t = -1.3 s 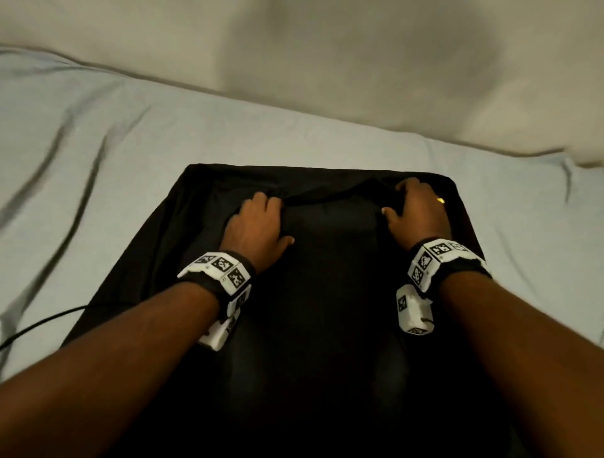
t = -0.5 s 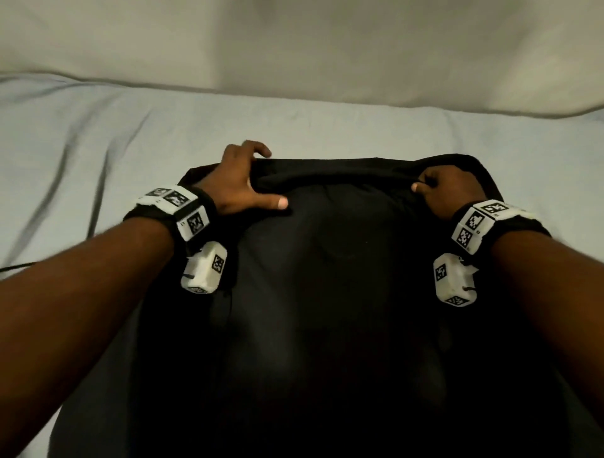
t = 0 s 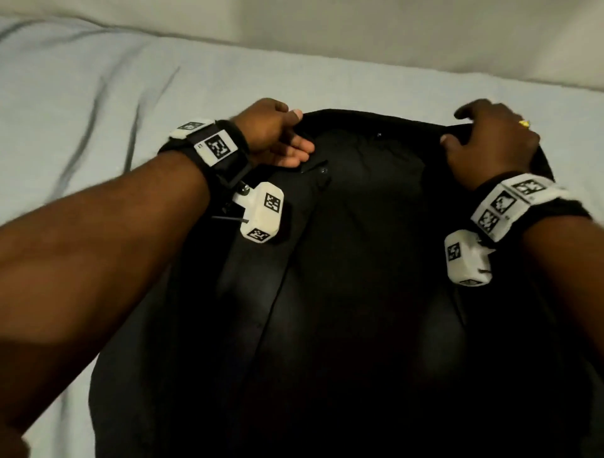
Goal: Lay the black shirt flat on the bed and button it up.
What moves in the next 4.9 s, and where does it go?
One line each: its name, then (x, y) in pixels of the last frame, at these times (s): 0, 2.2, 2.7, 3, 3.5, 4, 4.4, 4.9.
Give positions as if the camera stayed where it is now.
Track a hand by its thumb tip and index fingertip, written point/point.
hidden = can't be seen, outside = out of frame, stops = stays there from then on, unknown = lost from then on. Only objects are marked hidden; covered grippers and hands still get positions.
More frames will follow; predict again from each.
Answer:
black button-up shirt: (354, 326) (305, 341) (356, 297) (351, 306) (339, 326) (320, 367) (323, 364) (355, 345)
left hand: (303, 113)/(300, 119) outside unknown
right hand: (447, 137)/(458, 123) (319, 197)/(319, 202) (352, 169)/(353, 170) unknown

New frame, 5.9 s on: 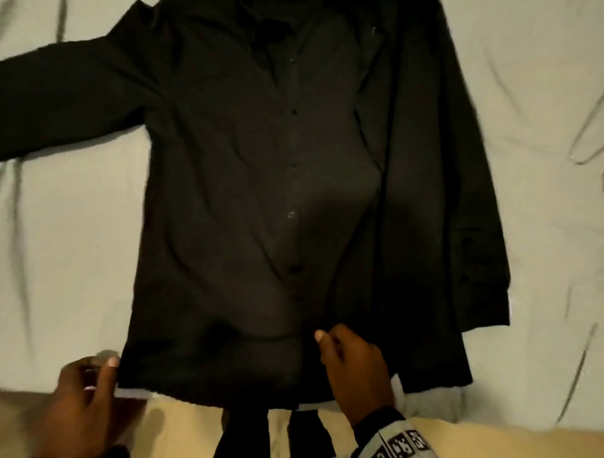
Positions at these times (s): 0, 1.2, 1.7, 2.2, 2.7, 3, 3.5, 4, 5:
black button-up shirt: (302, 184) hidden hidden hidden (293, 189) (298, 194) (305, 186) (299, 168) (288, 184)

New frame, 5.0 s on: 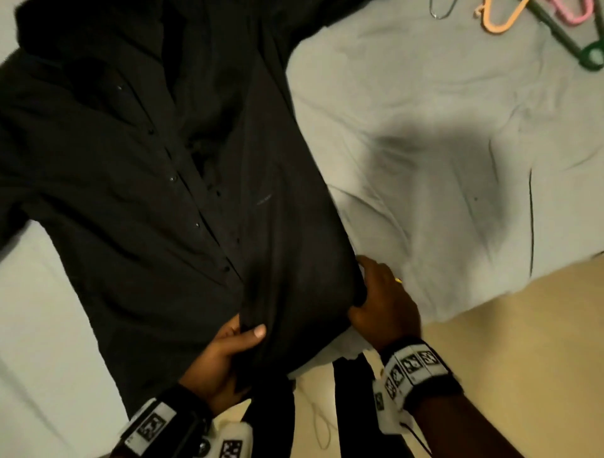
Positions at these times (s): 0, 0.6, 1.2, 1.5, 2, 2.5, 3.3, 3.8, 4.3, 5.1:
black button-up shirt: (193, 194) (192, 188) (208, 199) (224, 209) (200, 194) (200, 192) (200, 208) (195, 196) (195, 196) (219, 178)
left hand: (269, 332)/(284, 314) (245, 351)/(260, 317) (225, 299)/(225, 302) (178, 115)/(146, 97) (134, 73)/(121, 77) (225, 231)/(213, 225) (262, 330)/(263, 337) unknown
right hand: (348, 304)/(353, 264) (318, 291)/(332, 253) (421, 261)/(421, 232) (414, 248)/(420, 205) (436, 256)/(411, 214) (428, 260)/(415, 211) (433, 264)/(399, 226) unknown

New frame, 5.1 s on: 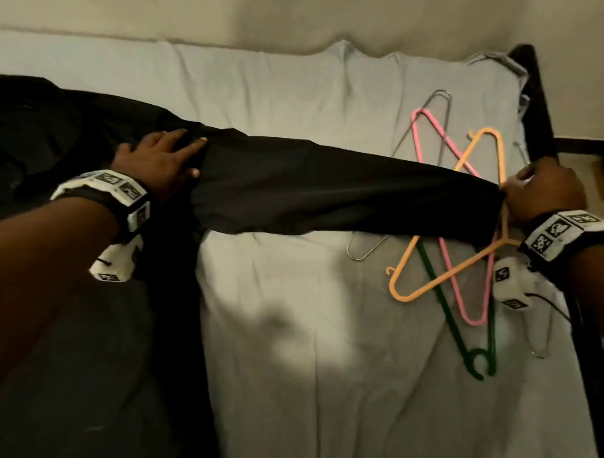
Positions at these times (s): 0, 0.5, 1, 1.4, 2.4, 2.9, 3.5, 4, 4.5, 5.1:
black button-up shirt: (66, 312) (97, 295) (56, 316) (71, 304) (157, 252) (157, 252) (157, 252) (110, 303) (81, 293) (97, 294)
orange plastic hanger: (469, 217) (469, 217) (469, 217) (469, 217) (459, 216) outside (148, 184) (77, 129) (13, 171) (21, 168)
left hand: (197, 172)/(201, 139) (205, 174)/(213, 133) (207, 174)/(212, 136) (218, 217)/(214, 137) (379, 350)/(376, 267) (369, 347)/(378, 269) outside outside outside (26, 157)/(37, 154)
right hand: (502, 183)/(515, 186) (461, 213)/(486, 221) (479, 230)/(487, 240) (498, 261)/(493, 263) (500, 212)/(507, 216) outside (148, 100)/(126, 84) (16, 82)/(21, 89) outside (50, 162)/(70, 170)

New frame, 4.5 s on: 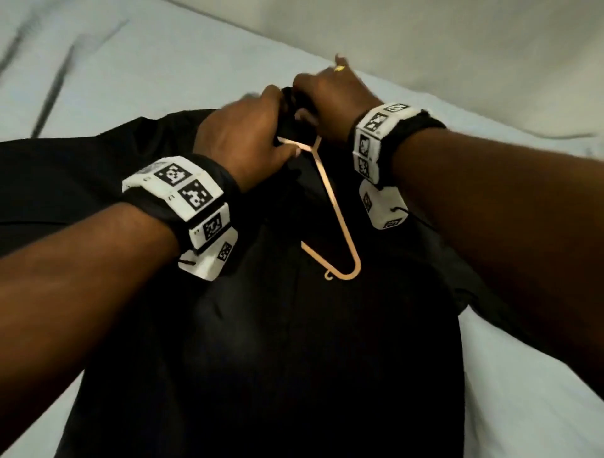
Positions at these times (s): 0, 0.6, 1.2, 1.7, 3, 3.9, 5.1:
black button-up shirt: (274, 307) (271, 305) (271, 297) (279, 318) (284, 318) (282, 320) (281, 307)
orange plastic hanger: (297, 194) (314, 196) (313, 147) (319, 160) stops
left hand: (292, 143)/(276, 109) (329, 190)/(328, 186) (343, 136)/(345, 123) (280, 226)/(278, 207) (304, 199)/(307, 196) (300, 200)/(300, 205) (296, 203)/(303, 197)
right hand: (304, 108)/(302, 101) (360, 205)/(372, 216) (362, 183)/(353, 162) (320, 204)/(324, 200) (314, 200)/(312, 207) (306, 210)/(299, 204) (308, 200)/(312, 202)

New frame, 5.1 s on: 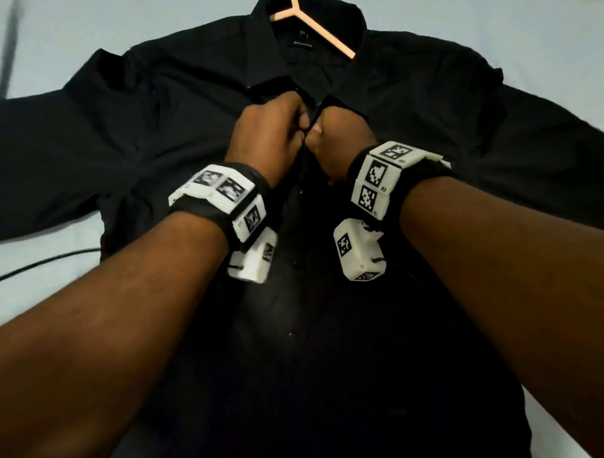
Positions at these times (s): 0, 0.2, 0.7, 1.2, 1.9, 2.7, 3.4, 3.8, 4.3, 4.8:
black button-up shirt: (302, 264) (305, 262) (307, 263) (306, 264) (301, 266) (307, 282) (307, 278) (304, 283) (304, 279) (310, 280)
left hand: (297, 131)/(304, 124) (296, 131)/(306, 127) (299, 134)/(301, 110) (306, 138)/(301, 108) (281, 201)/(288, 197) (298, 198)/(303, 201) (298, 203)/(302, 198) (299, 202)/(302, 193) (301, 205)/(300, 201) (302, 195)/(297, 206)
right hand: (311, 126)/(317, 131) (315, 131)/(320, 141) (316, 133)/(319, 137) (317, 134)/(318, 147) (289, 181)/(318, 183) (308, 201)/(312, 213) (327, 191)/(331, 192) (310, 195)/(314, 199) (310, 202)/(310, 201) (313, 215)/(302, 205)

